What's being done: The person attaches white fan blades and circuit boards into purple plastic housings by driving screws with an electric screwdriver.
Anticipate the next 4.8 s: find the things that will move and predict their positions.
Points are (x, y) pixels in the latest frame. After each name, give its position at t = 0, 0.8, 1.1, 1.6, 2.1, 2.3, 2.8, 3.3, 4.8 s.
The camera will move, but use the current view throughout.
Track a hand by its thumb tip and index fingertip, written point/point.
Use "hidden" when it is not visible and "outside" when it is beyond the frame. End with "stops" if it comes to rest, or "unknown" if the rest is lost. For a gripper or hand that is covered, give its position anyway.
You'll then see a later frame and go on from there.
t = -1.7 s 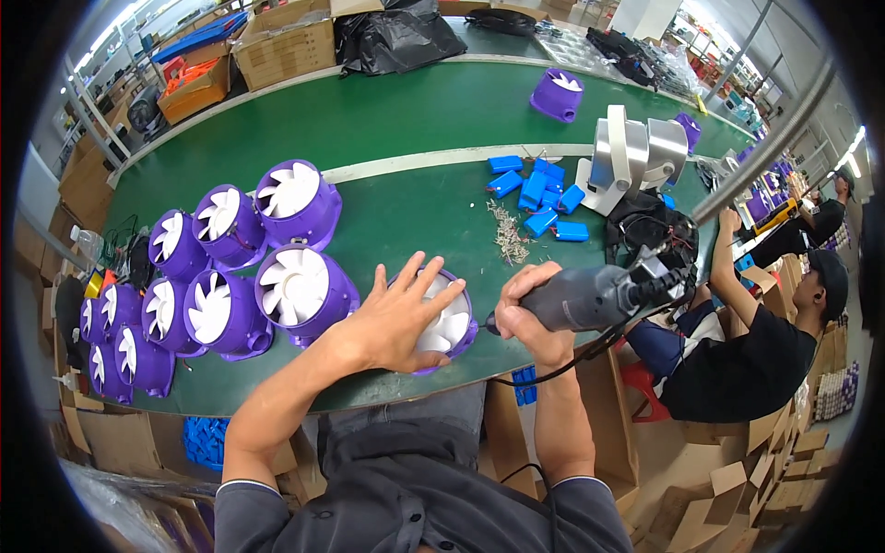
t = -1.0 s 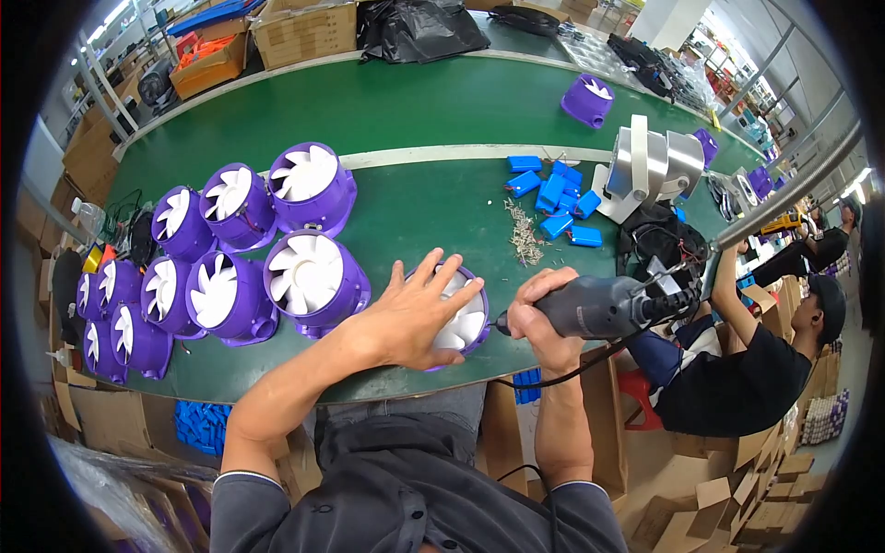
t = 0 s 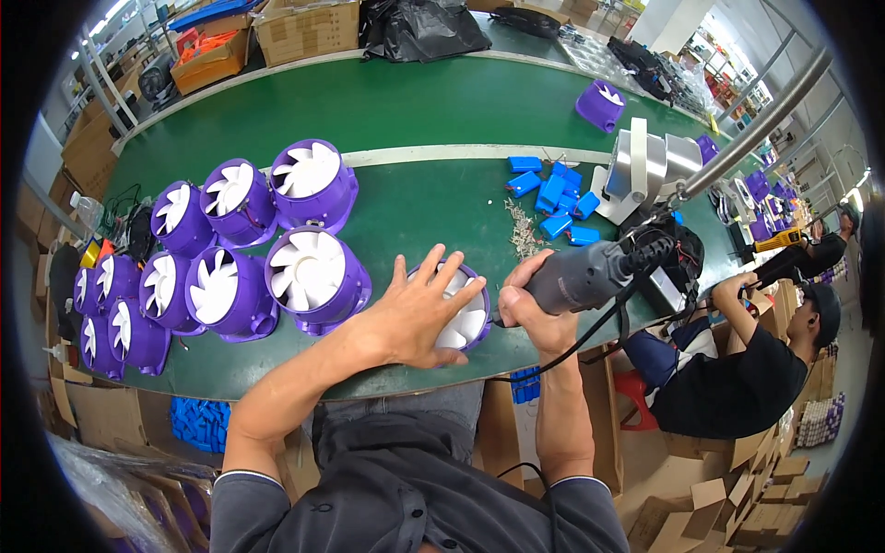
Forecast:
dark gray electric screwdriver: (575, 281) (639, 273) (632, 266) (640, 282) (609, 324) (586, 296) (579, 287) (567, 267) (547, 296)
purple housing with white fan: (449, 310) (437, 199) (415, 105) (428, 106) stops
purple housing with white fan: (317, 278) (317, 278) (317, 278) (363, 253) (425, 306) (425, 307) (423, 304) (422, 301) (400, 292)
left hand: (452, 358)/(480, 278) (461, 214)/(457, 152) (448, 156)/(442, 111) (382, 274)/(374, 199) (432, 344)/(464, 273) (433, 343)/(466, 274) unknown
right hand: (502, 293)/(515, 280) (585, 264)/(602, 250) (584, 255)/(600, 243) (590, 272)/(605, 260) (528, 325)/(558, 305) (514, 296)/(535, 279) (506, 289)/(527, 271) (496, 275)/(516, 258) (469, 302)/(487, 285)

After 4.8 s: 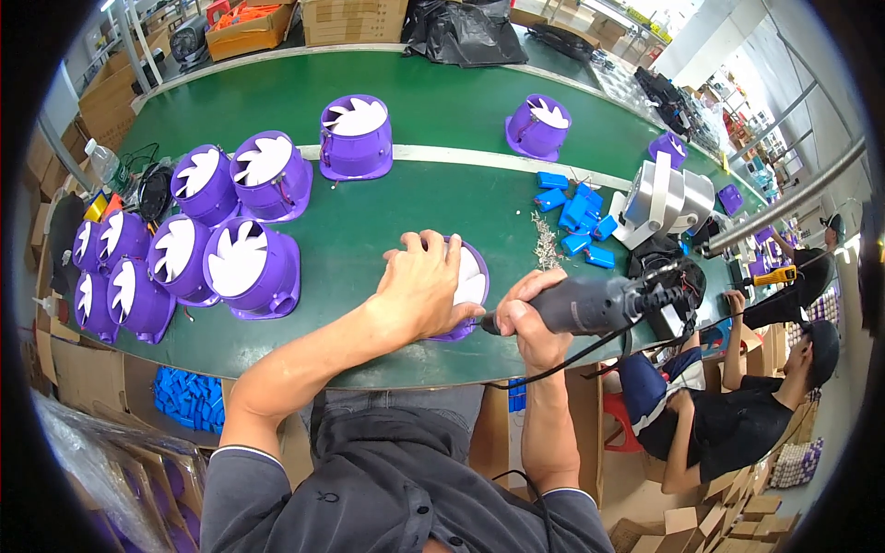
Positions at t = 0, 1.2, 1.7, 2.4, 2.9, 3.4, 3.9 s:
dark gray electric screwdriver: (581, 306) (579, 304) (561, 292) (617, 310) (561, 316) (542, 308) (570, 327)
purple housing with white fan: (448, 288) (446, 282) (444, 283) (429, 282) (428, 290) stops
left hand: (474, 309)/(451, 240) (464, 306)/(478, 243) (466, 306)/(477, 246) (444, 312)/(463, 230) (456, 314)/(466, 248) (454, 313)/(466, 249) (437, 318)/(455, 244)
right hand: (509, 304)/(527, 290) (507, 309)/(523, 288) (491, 298)/(509, 282) (546, 304)/(566, 293) (485, 322)/(504, 303) (465, 313)/(485, 299) (486, 329)/(499, 316)

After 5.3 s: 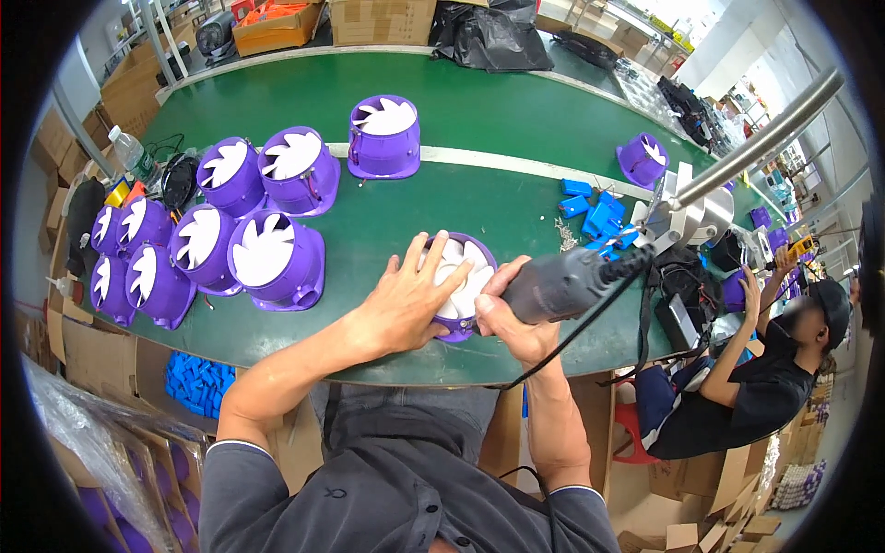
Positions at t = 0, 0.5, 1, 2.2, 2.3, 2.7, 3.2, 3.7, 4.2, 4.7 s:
dark gray electric screwdriver: (556, 288) (631, 295) (655, 322) (610, 293) (606, 287) (604, 280) (576, 243) (627, 294) (585, 282) (601, 277)
purple housing with white fan: (456, 285) (460, 256) (563, 99) stops
purple housing with white fan: (384, 137) (384, 137) (384, 137) (460, 289) (461, 287) (461, 286) (462, 285) (450, 268) (447, 260) (447, 258)
left hand: (437, 329)/(470, 263) (443, 305)/(470, 239) (446, 141)/(433, 91) (434, 324)/(483, 247) (434, 324)/(484, 248) (435, 325)/(483, 248) (432, 324)/(483, 249) (451, 313)/(465, 228) (456, 302)/(453, 221) (461, 309)/(471, 230)
right hand: (480, 301)/(498, 292) (563, 296)/(585, 279) (600, 312)/(615, 299) (547, 281)/(569, 268) (548, 275)/(566, 262) (540, 270)/(562, 256) (514, 249)/(532, 239) (559, 281)/(579, 269) (514, 279)/(537, 262) (529, 272)/(552, 259)

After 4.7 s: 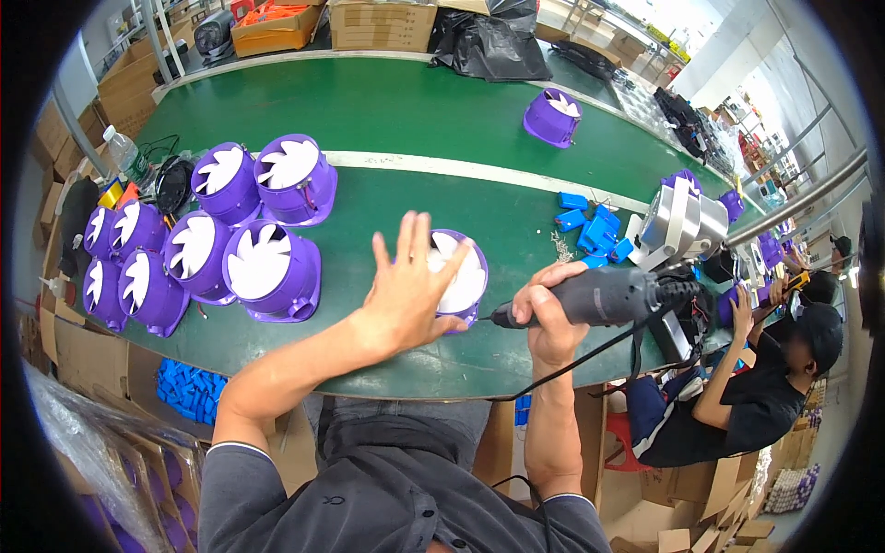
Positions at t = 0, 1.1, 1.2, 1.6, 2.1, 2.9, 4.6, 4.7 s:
dark gray electric screwdriver: (599, 297) (579, 294) (577, 291) (561, 273) (611, 297) (571, 302) (556, 294) (556, 294)
left hand: (457, 324)/(468, 246) (432, 322)/(484, 267) (431, 322)/(484, 267) (431, 321)/(483, 264) (462, 309)/(463, 231) (465, 304)/(479, 245) (455, 291)/(471, 235) (454, 291)/(471, 235)
right hand: (527, 292)/(550, 278) (520, 288)/(537, 273) (518, 287)/(535, 271) (495, 279)/(511, 267) (550, 290)/(565, 278) (501, 300)/(518, 284) (487, 300)/(501, 282) (486, 299)/(501, 281)

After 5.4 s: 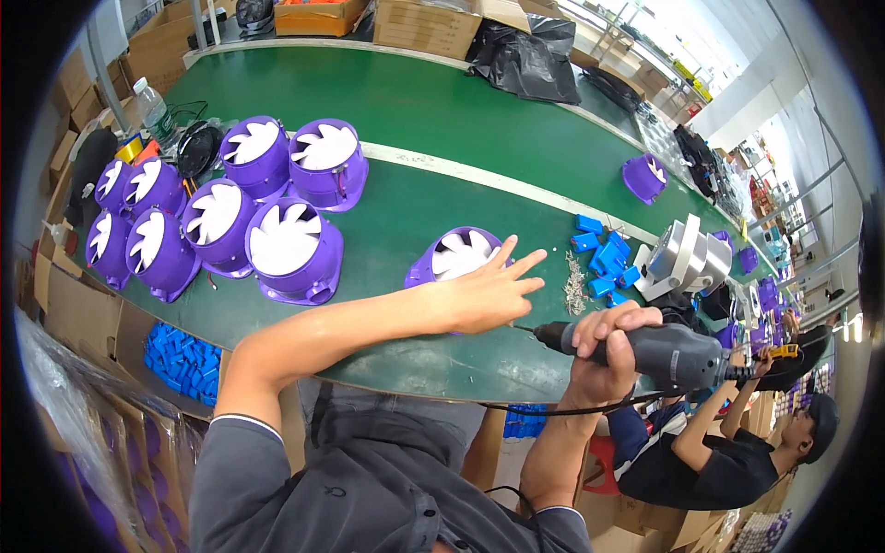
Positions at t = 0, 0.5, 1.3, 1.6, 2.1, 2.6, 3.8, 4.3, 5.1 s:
dark gray electric screwdriver: (655, 354) (582, 308) (558, 286) (597, 311) (625, 327) (617, 332) (642, 369) (636, 362) (668, 419)
purple housing with white fan: (458, 272) (469, 280) (466, 281) (464, 284) (474, 269) (491, 278) (499, 148) stops
purple housing with white fan: (293, 250) (293, 250) (293, 250) (293, 250) (293, 250) (293, 250) (293, 250) (314, 257) (344, 266)
left hand: (503, 317)/(507, 306) (488, 295)/(514, 261) (485, 289)/(516, 255) (473, 298)/(504, 238) (471, 332)/(467, 323) (500, 317)/(530, 280) (325, 221)/(308, 159) (316, 297)/(307, 220) (597, 337)/(598, 287)
right hand: (616, 335)/(630, 321) (514, 304)/(533, 287) (491, 292)/(507, 285) (532, 306)/(546, 297) (570, 320)/(586, 308) (566, 324)/(583, 317) (606, 359)/(620, 348) (589, 353)/(606, 339) (631, 403)/(648, 393)

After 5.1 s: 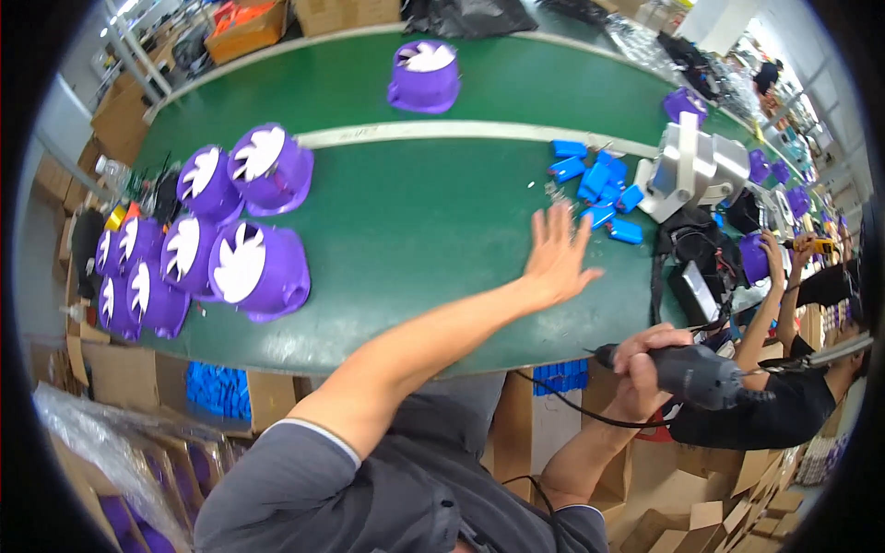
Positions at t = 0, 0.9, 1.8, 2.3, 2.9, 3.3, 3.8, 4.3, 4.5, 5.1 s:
dark gray electric screwdriver: (686, 373) (622, 326) (497, 326) (486, 309) (485, 301) (471, 280) (567, 301) (550, 282) (539, 265) (531, 256)
purple housing with white fan: (259, 270) (256, 273) (363, 283) (375, 280) (374, 282) (376, 282) (369, 281) (389, 252) stops
left hand: (598, 270)/(585, 212) (250, 268)/(220, 233) (379, 234)/(392, 226) (389, 230)/(401, 222) (389, 231)/(401, 222) (395, 230)/(407, 222) (405, 268)/(374, 207) (407, 303)/(429, 216) (411, 298)/(430, 221) (410, 297)/(430, 224)
right hand: (634, 357)/(656, 340) (567, 326)/(586, 298) (415, 338)/(438, 303) (415, 317)/(436, 286) (415, 309)/(438, 280) (395, 311)/(413, 286) (484, 308)/(507, 274) (464, 291)/(490, 262) (454, 269)/(479, 242) (448, 260)/(472, 236)

